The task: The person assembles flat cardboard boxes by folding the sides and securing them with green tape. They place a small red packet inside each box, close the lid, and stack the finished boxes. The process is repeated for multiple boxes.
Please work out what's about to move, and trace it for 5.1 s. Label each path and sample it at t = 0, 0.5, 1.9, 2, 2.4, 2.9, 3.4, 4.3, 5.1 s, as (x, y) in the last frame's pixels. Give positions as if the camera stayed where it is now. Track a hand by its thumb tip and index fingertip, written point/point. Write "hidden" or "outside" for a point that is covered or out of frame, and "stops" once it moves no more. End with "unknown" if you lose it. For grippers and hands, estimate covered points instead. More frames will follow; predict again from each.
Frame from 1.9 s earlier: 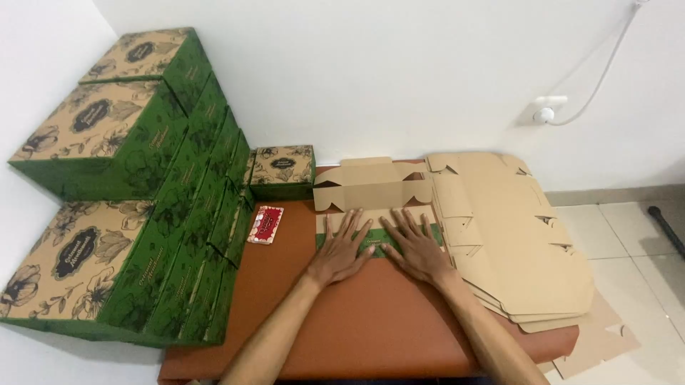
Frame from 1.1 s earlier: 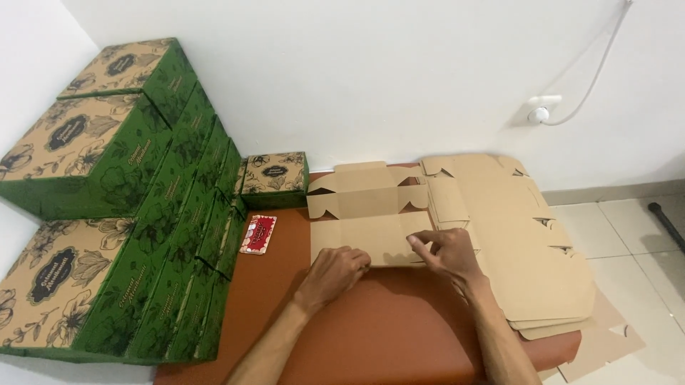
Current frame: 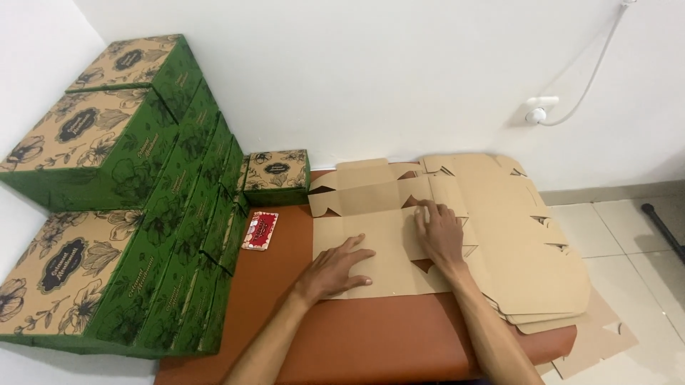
green and brown floral cardboard box: (371, 232) (372, 233) (370, 232) (371, 231) (370, 231) (376, 231) (362, 238) (368, 226) (399, 216)
left hand: (369, 282)/(374, 255) (369, 281)/(375, 254) (365, 240)/(368, 223) (374, 249)/(371, 228) (380, 259)/(371, 228) (359, 259)/(347, 217) (325, 255)/(325, 222) (322, 234)/(318, 206) (370, 304)/(381, 260)
right hand: (420, 212)/(421, 206) (419, 203)/(409, 201) (378, 238)/(376, 219) (379, 238)/(377, 218) (377, 240)/(377, 220) (414, 214)/(411, 201) (424, 204)/(434, 188) (433, 207)/(423, 200) (459, 207)/(461, 196)

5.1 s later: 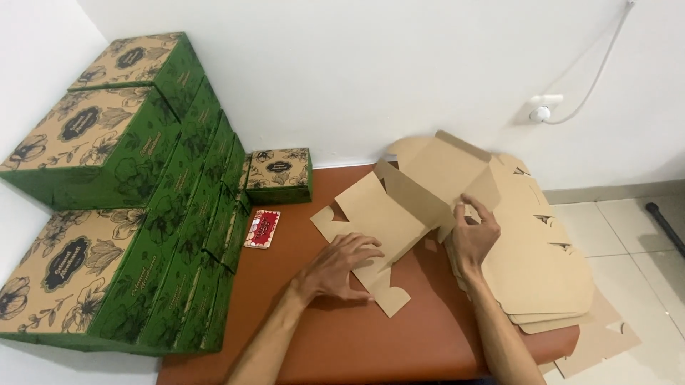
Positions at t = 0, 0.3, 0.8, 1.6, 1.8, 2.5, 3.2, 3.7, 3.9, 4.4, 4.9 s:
green and brown floral cardboard box: (401, 214) (397, 217) (393, 217) (408, 214) (402, 214) (397, 213) (395, 215) (395, 214) (395, 213) (389, 210) (388, 209)
left hand: (372, 302)/(383, 258) (381, 314)/(384, 276) (342, 284)/(361, 250) (350, 242)/(356, 238) (364, 242)/(370, 237) (375, 240)/(371, 224) (373, 237)/(371, 226) (374, 239)/(370, 228) stops
right hand: (462, 205)/(464, 194) (450, 219)/(450, 200) (406, 241)/(403, 237) (402, 234)/(393, 229) (395, 236)/(390, 231) (383, 241)/(383, 239) (451, 251)/(414, 224) (460, 256)/(417, 236) (445, 266)/(418, 244) (398, 241)/(399, 237) (392, 245)/(397, 239)

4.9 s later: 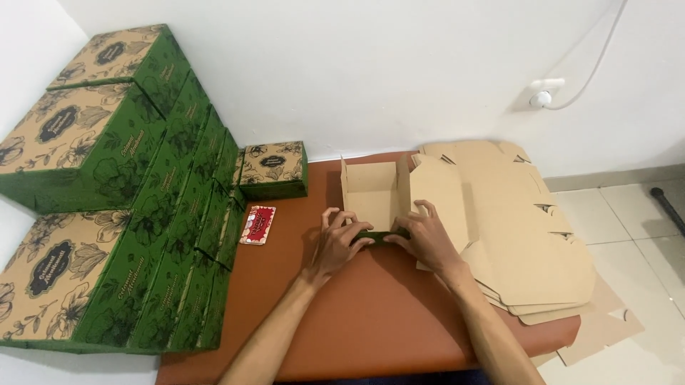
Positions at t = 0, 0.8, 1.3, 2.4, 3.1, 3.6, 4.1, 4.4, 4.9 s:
green and brown floral cardboard box: (385, 203) (378, 209) (376, 228) (381, 225) (370, 217) (368, 212) (371, 210) (369, 211) (365, 213)
left hand: (373, 237)/(369, 227) (385, 248)/(383, 233) (316, 212)/(329, 208) (358, 290)/(368, 250) (364, 248)/(367, 240) (367, 259)/(372, 231) (342, 279)/(370, 235) (360, 261)/(365, 261) (357, 240)/(358, 239)
right hand: (390, 239)/(395, 233) (391, 238)/(394, 238) (419, 242)/(414, 236) (415, 225)/(418, 235) (387, 267)/(386, 247) (408, 240)/(414, 240) (409, 232)/(410, 230) (403, 235)/(413, 235) (396, 234)/(408, 238)

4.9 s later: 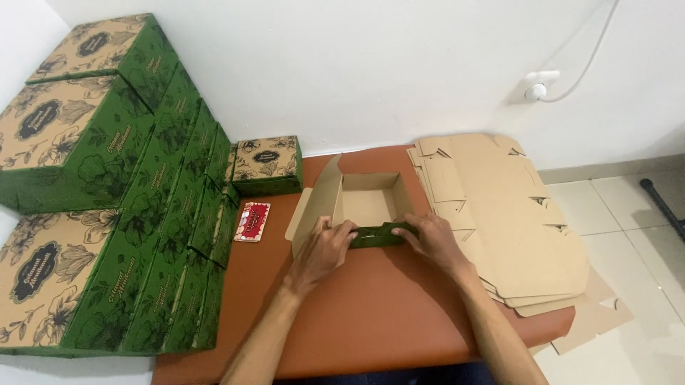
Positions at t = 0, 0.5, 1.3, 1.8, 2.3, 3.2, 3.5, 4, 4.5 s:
left hand: (353, 236)/(354, 235) (353, 231)/(357, 224) (355, 235)/(355, 231) (365, 242)/(364, 238) (359, 250)/(357, 250) (340, 219)/(344, 193) (274, 222)/(259, 213) (269, 221)/(256, 207) (268, 220)/(252, 201)
right hand: (392, 229)/(404, 233) (392, 231)/(398, 231) (387, 241)/(395, 233) (379, 242)/(388, 237) (400, 210)/(404, 206) (411, 213)/(407, 204) (406, 214)/(403, 210) (413, 210)/(409, 203) (414, 210)/(409, 204)

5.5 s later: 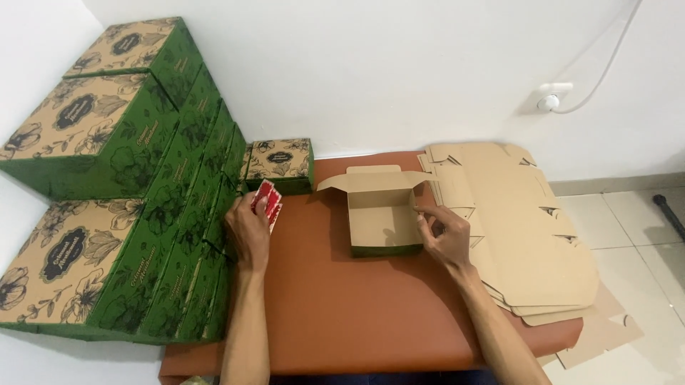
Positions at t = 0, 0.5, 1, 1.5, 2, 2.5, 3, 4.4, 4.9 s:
small red patterned packet: (263, 200) (264, 199) (370, 232) (389, 196) (385, 216) (385, 216) (385, 216) hidden hidden
left hand: (265, 205)/(263, 202) (261, 199)/(263, 196) (373, 236)/(368, 215) (365, 221)/(350, 197) (342, 208)/(335, 181) (346, 210)/(329, 187) (329, 204)/(330, 200) (343, 228)/(353, 198) (357, 232)/(363, 210)
right hand: (421, 216)/(416, 211) (420, 216)/(417, 211) (397, 232)/(399, 228) (407, 212)/(409, 199) (423, 199)/(418, 183) (419, 203)/(440, 176) (437, 199)/(437, 192) (412, 228)/(413, 200) (411, 241)/(402, 203)

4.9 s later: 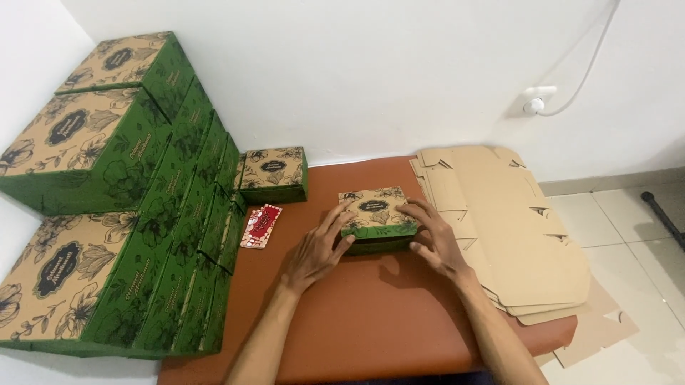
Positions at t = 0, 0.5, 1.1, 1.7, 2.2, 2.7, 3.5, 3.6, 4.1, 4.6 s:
green and brown floral cardboard box: (377, 219) (377, 218) (377, 218) (376, 219) (377, 219) (377, 219) (56, 260) (27, 258) (45, 248) (43, 250)
left hand: (353, 236)/(358, 214) (354, 237)/(365, 219) (344, 234)/(363, 218) (348, 235)/(363, 222) (349, 237)/(365, 222) (357, 253)/(364, 219) (144, 353)/(52, 359) (114, 345)/(26, 351) (123, 314)/(28, 311) (194, 339)/(105, 348)
right hand: (406, 244)/(396, 206) (400, 232)/(391, 217) (403, 230)/(393, 217) (401, 234)/(392, 221) (398, 234)/(389, 221) (392, 247)/(387, 222) (152, 225)/(133, 193) (118, 225)/(91, 190) (114, 224)/(100, 188) (193, 271)/(199, 226)

